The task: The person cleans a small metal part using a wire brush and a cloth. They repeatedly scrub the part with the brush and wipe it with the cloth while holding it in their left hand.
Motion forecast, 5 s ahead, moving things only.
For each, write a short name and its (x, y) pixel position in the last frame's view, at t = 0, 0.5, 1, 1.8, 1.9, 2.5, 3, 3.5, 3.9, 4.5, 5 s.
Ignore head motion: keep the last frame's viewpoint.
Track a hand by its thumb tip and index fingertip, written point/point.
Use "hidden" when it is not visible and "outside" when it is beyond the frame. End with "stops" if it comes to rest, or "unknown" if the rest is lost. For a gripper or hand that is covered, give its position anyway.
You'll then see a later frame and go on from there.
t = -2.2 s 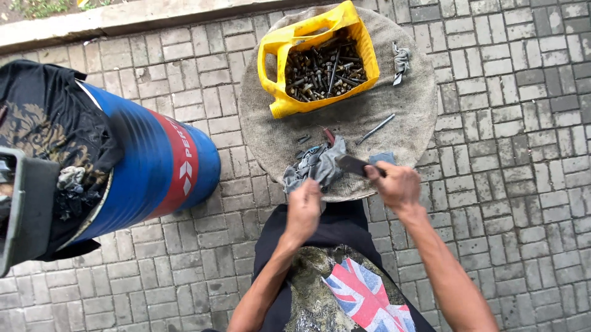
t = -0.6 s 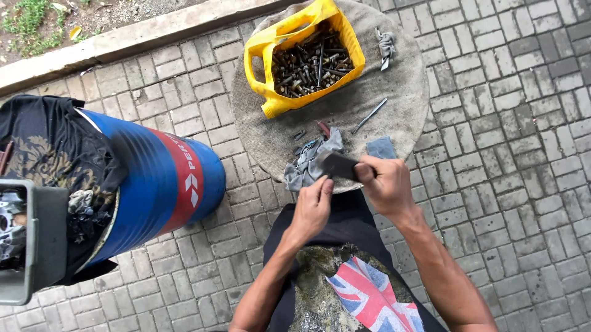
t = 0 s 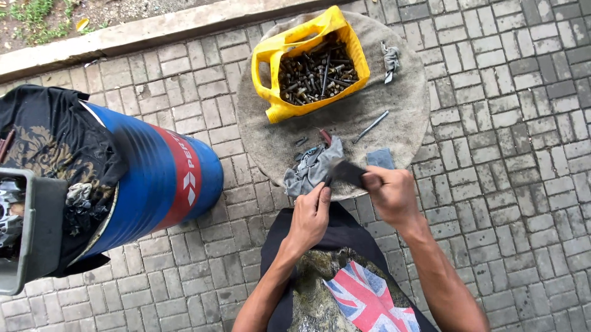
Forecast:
black-handled wire brush: (351, 174) (366, 164) (366, 171) (344, 162) (329, 163) (323, 167) (341, 167) (353, 158) (359, 158) (351, 167) (360, 156)
dark metal bolt: (329, 179) (327, 169) (335, 180) (328, 172) hidden hidden hidden (328, 167) (328, 166) (332, 179) (317, 161)
left hand: (327, 186)/(330, 204) (322, 180)/(332, 199) (332, 186)/(336, 209) (329, 175)/(333, 197) (335, 173)/(339, 196) (331, 174)/(337, 193) (336, 182)/(337, 197) (329, 174)/(332, 194) (328, 175)/(334, 196) (331, 185)/(335, 191) (320, 171)/(331, 188)
right hand: (360, 173)/(374, 194) (375, 163)/(391, 186) (373, 170)/(392, 184) (353, 163)/(372, 175) (338, 163)/(362, 171) (332, 167)/(355, 170) (347, 164)/(364, 174) (371, 154)/(370, 172) (371, 154)/(386, 170) (363, 160)/(377, 173) (371, 155)/(378, 170)

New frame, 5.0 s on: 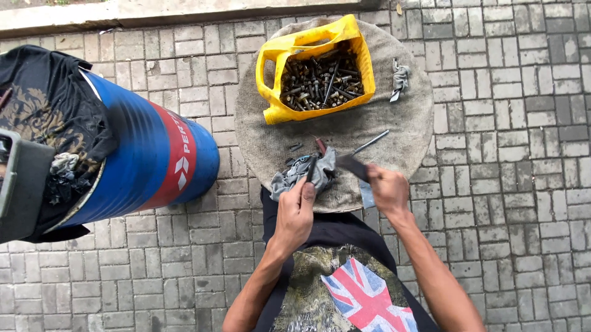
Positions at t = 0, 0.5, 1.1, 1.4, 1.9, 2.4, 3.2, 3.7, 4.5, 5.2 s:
black-handled wire brush: (356, 169) (340, 173) (339, 178) (364, 172) (351, 169) (338, 168) (340, 177) (352, 172) (365, 162) (342, 167)
dark metal bolt: (311, 170) (316, 172) (309, 173) (306, 173) (310, 167) (314, 171) (318, 182) (307, 170) (317, 163) (311, 167)
left hand: (312, 180)/(321, 198) (314, 178)/(320, 199) (328, 185)/(328, 204) (308, 187)/(321, 195) (308, 179)/(314, 201) (315, 179)/(323, 193) (318, 188)/(318, 208) (302, 180)/(314, 206) (312, 176)/(320, 195) (308, 176)/(313, 198)
right hand: (368, 170)/(372, 185) (354, 169)/(360, 185) (353, 174)/(361, 188) (378, 171)/(377, 196) (365, 167)/(368, 181) (354, 165)/(362, 182) (352, 171)/(363, 186) (367, 170)/(372, 192) (380, 159)/(378, 184) (357, 163)/(364, 183)

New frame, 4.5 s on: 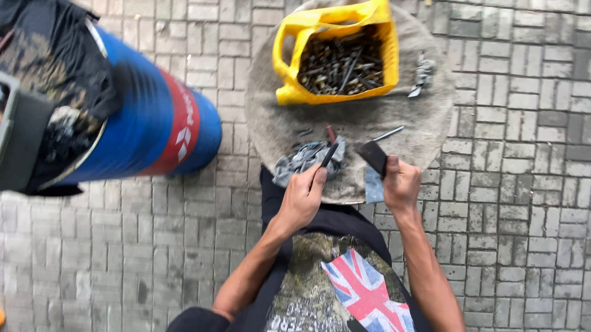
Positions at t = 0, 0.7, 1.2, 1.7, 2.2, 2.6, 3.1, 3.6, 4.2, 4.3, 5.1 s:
black-handled wire brush: (375, 158) (352, 161) (355, 161) (352, 157) (346, 158) (334, 156) (364, 164) (362, 167) (343, 181) (342, 180) (358, 161)
dark metal bolt: (329, 155) (322, 158) (318, 149) (321, 155) (315, 150) (325, 166) (327, 168) (324, 161) (339, 190) (339, 190) (329, 165)
left hand: (323, 167)/(328, 187) (318, 167)/(320, 190) (312, 160)/(314, 185) (317, 167)/(318, 191) (315, 165)/(317, 183) (327, 169)/(322, 190) (327, 177)/(325, 197) (320, 171)/(321, 196) (336, 193)/(334, 212) (334, 192)/(334, 213) (325, 177)/(326, 204)
right hand: (391, 157)/(385, 181) (369, 158)/(372, 179) (370, 159)/(373, 180) (367, 156)/(372, 180) (361, 155)/(364, 176) (351, 152)/(351, 172) (379, 162)/(371, 186) (377, 166)/(377, 189) (359, 175)/(363, 190) (356, 174)/(363, 192) (373, 161)/(375, 182)

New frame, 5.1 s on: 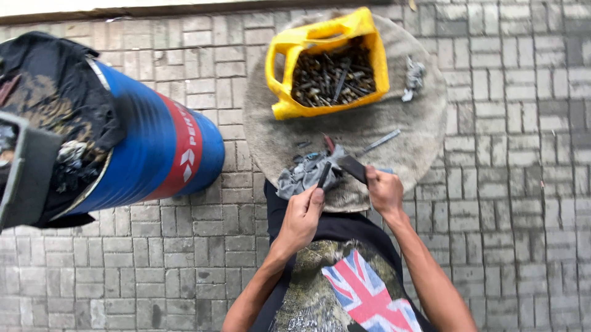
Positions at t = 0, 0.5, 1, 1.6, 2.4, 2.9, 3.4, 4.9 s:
black-handled wire brush: (355, 170) (349, 174) (337, 179) (336, 180) (358, 170) (353, 167) (337, 182) (364, 176)
dark metal bolt: (324, 175) (321, 176) (318, 179) (315, 183) (317, 172) (315, 174) hidden (311, 189)
left hand: (320, 188)/(323, 214) (317, 191)/(319, 219) (319, 183)/(321, 201) (314, 189)/(321, 206) (313, 185)/(316, 208) (312, 186)/(315, 212) (323, 189)/(325, 211) (311, 201)/(320, 217)
right hand: (370, 169)/(373, 189) (361, 171)/(367, 190) (352, 172)/(362, 189) (348, 174)/(358, 191) (374, 169)/(372, 193) (366, 166)/(376, 188) (341, 189)/(355, 191) (363, 175)/(380, 191)

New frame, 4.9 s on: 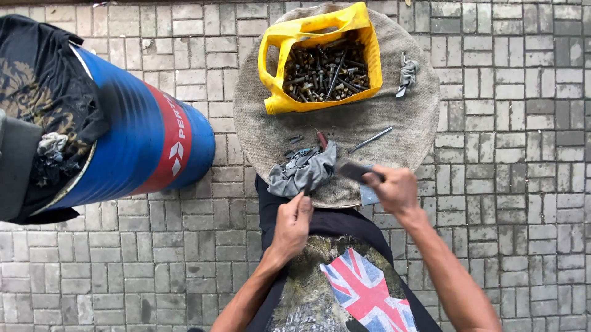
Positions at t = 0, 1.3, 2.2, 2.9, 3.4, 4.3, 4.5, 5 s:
black-handled wire brush: (360, 174) (353, 182) (345, 178) (350, 173) (339, 188) (352, 179) (338, 183) (334, 193)
dark metal bolt: (307, 186) (322, 180) (310, 181) (302, 179) (317, 189) (321, 177) (321, 179) (322, 184)
left hand: (307, 199)/(316, 215) (321, 190)/(321, 212) (308, 194)/(313, 217) (299, 190)/(311, 207) (312, 193)/(315, 217) (316, 188)/(327, 199) (322, 193)/(324, 209) (320, 197)/(325, 214)
right hand: (360, 173)/(376, 189) (358, 183)/(366, 196) (348, 179)/(365, 195) (356, 173)/(371, 194) (345, 187)/(363, 200) (357, 180)/(363, 194) (344, 184)/(352, 193) (338, 196)/(348, 202)

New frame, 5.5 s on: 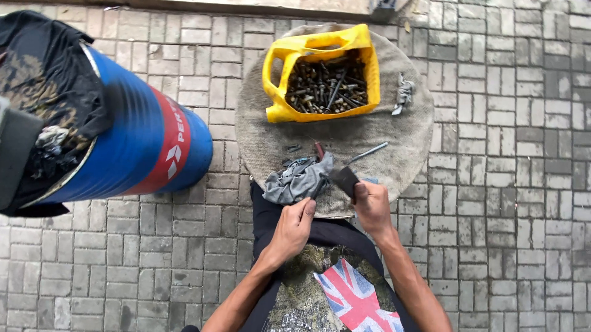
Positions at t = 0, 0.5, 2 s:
right hand: (357, 180)/(353, 206) (362, 186)/(364, 212) (351, 182)/(353, 205)

